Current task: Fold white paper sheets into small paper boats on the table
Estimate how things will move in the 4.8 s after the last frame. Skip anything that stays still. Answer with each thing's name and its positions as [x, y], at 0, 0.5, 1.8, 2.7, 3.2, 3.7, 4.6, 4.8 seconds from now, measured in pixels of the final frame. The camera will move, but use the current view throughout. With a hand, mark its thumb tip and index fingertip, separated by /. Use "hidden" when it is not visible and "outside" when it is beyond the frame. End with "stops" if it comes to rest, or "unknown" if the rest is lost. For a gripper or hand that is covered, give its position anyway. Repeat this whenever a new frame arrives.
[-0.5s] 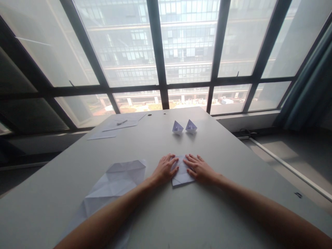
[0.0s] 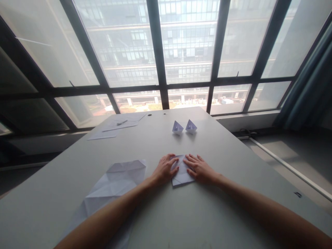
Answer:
left hand: [178, 167]/[179, 160] [177, 168]/[181, 159] [177, 162]/[180, 151] [183, 180]/[189, 168] [183, 176]/[188, 162] stops

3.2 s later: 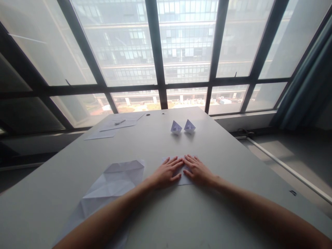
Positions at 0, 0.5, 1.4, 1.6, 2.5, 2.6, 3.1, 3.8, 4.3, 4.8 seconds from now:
right hand: [184, 172]/[181, 159] [188, 166]/[189, 155] unknown

